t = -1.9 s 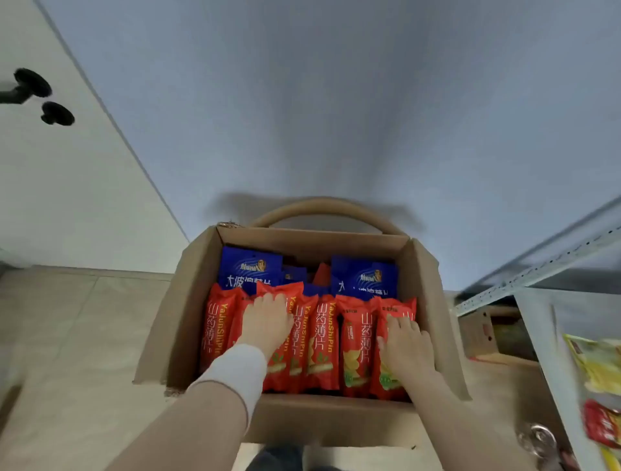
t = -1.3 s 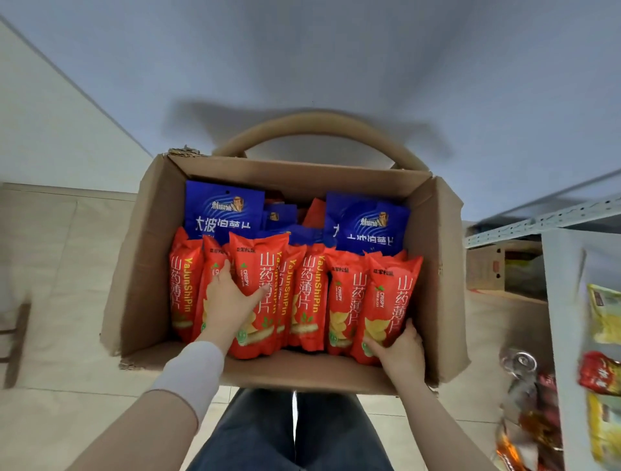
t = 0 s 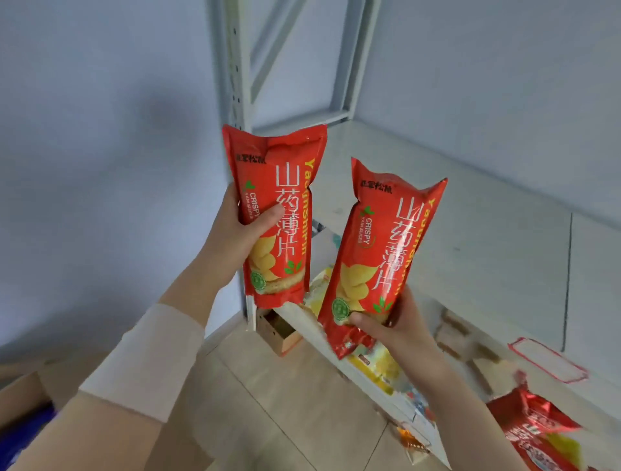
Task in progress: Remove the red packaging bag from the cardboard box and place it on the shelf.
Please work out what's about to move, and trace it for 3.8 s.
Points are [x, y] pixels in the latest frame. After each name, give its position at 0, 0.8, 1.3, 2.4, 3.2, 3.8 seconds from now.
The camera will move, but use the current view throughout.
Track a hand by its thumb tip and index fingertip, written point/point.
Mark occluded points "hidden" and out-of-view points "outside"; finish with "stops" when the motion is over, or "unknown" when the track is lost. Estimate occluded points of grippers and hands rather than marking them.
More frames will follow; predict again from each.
red yam chip bag: [277, 216] [373, 104] [377, 101] [383, 80] stops
red yam chip bag: [378, 254] [425, 119] [419, 112] [413, 103] stops
left hand: [291, 202]/[265, 176] [379, 89]/[374, 80] [380, 88]/[377, 80] [347, 123]/[345, 107] outside outside
right hand: [348, 315]/[372, 269] [394, 144]/[417, 133] [393, 131]/[414, 122] [383, 151]/[394, 137] [56, 420]/[55, 380] outside

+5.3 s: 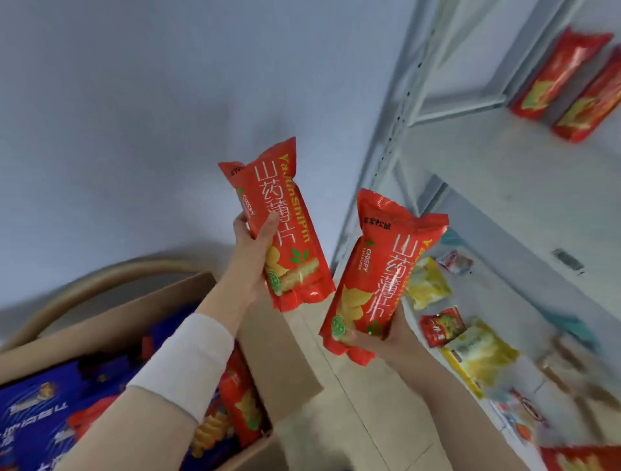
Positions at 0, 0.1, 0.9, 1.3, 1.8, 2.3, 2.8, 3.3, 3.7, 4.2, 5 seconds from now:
red yam chip bag: [278, 228] [356, 195] [560, 78] [564, 71] [559, 78] [563, 73] stops
red yam chip bag: [380, 277] [456, 254] [613, 119] [607, 101] [606, 99] [617, 81] stops
red yam chip bag: [134, 468] [134, 468] [134, 468] [134, 468] [134, 468] [134, 468] [134, 468] [134, 468] [134, 468] [128, 448] [99, 326]
red yam chip bag: [167, 434] [167, 434] [167, 434] [167, 434] [167, 434] [167, 434] [167, 434] [167, 434] [167, 434] [164, 422] [199, 349]
left hand: [278, 209]/[262, 208] [358, 184]/[340, 181] [559, 86]/[552, 70] [563, 82]/[551, 69] [552, 88]/[546, 72] [546, 82]/[534, 69] [434, 155]/[436, 136] [194, 301]/[190, 277] [47, 468]/[37, 446] [111, 428]/[92, 426] [106, 329]/[100, 306]
right hand: [337, 335]/[364, 285] [406, 311]/[428, 266] [557, 154]/[586, 146] [554, 134]/[585, 128] [555, 132]/[591, 125] [564, 134]/[592, 127] [485, 169]/[496, 147] [282, 321]/[282, 291] [169, 437]/[186, 397] outside/[185, 437] [183, 397]/[214, 362]

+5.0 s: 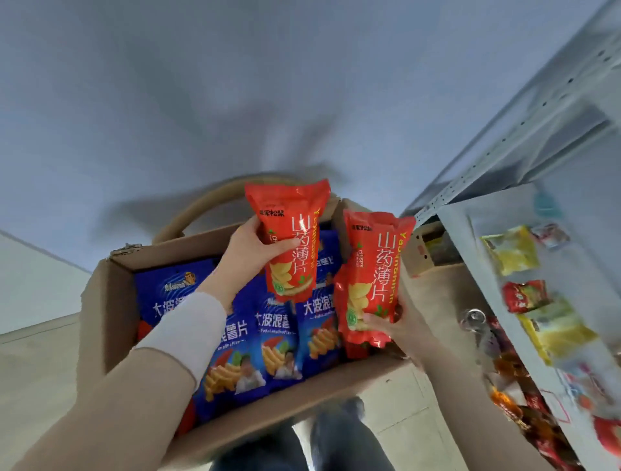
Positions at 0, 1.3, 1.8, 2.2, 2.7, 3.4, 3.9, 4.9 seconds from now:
red yam chip bag: [289, 238] outside outside outside outside stops
red yam chip bag: [375, 277] outside outside outside outside stops
red yam chip bag: [146, 335] [146, 335] [146, 335] [146, 335] [146, 335] [146, 335] [162, 365] [200, 356]
red yam chip bag: [347, 316] [347, 316] [347, 316] [347, 316] [347, 316] [347, 316] [351, 306] [332, 315]
left hand: [301, 242]/[287, 218] outside outside outside outside [354, 258]/[348, 229] [209, 366]/[177, 345] [209, 361]/[174, 353]
right hand: [358, 315]/[375, 290] outside outside outside outside [433, 272]/[427, 262] [344, 343]/[364, 318] [322, 336]/[350, 315]

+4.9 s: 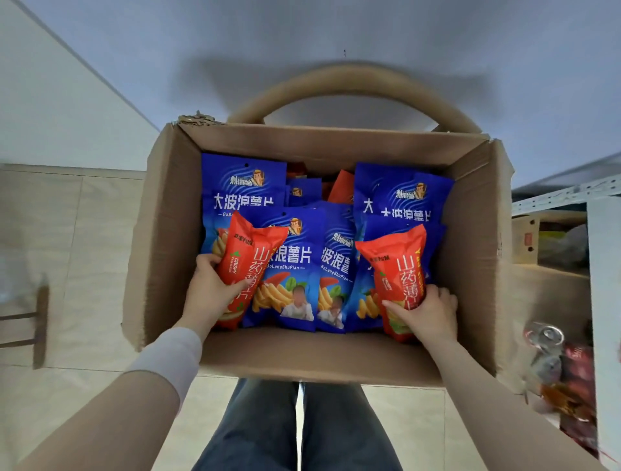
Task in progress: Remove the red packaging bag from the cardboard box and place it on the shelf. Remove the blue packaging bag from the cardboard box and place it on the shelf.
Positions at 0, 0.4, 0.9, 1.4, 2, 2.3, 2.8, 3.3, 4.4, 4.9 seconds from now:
red yam chip bag: [244, 269] [275, 259] [307, 250] hidden hidden hidden hidden hidden hidden hidden
red yam chip bag: [398, 282] [378, 281] [408, 268] outside hidden hidden hidden hidden hidden hidden
left hand: [252, 280]/[219, 257] [286, 263]/[255, 234] [317, 244]/[289, 210] outside unknown
right hand: [381, 304]/[422, 292] [362, 315]/[401, 277] [383, 314]/[408, 290] outside unknown

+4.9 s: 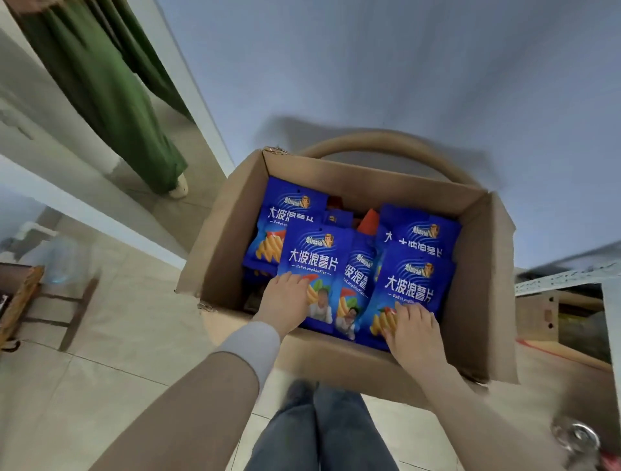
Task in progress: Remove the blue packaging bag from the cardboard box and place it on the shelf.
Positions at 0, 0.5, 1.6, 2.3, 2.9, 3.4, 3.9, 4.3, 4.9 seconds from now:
blue potato chip bag: [312, 270] [317, 262] [466, 205] hidden hidden hidden hidden hidden hidden
blue potato chip bag: [406, 294] [406, 299] [588, 324] hidden hidden hidden hidden hidden hidden
left hand: [309, 295]/[310, 273] [308, 270]/[276, 253] [435, 204]/[430, 192] unknown
right hand: [382, 322]/[395, 298] [390, 318]/[432, 319] [566, 366]/[563, 375] unknown

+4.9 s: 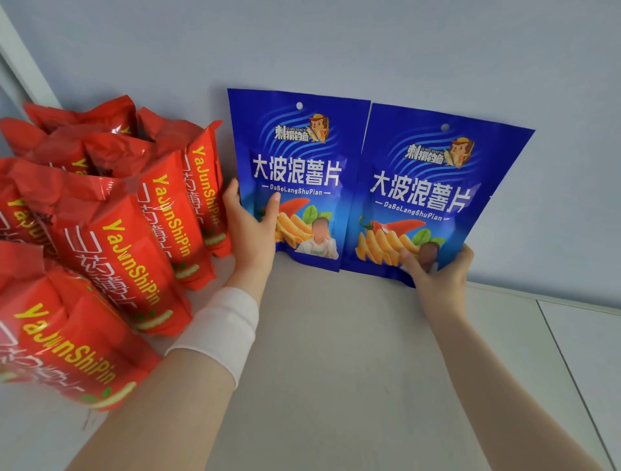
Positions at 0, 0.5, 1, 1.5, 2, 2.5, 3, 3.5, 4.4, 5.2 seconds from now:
blue potato chip bag: [296, 180] [300, 194] stops
blue potato chip bag: [427, 194] [429, 211] stops
left hand: [275, 193]/[239, 181] [298, 317]/[292, 291] unknown
right hand: [405, 255]/[441, 240] [396, 346]/[419, 302] unknown

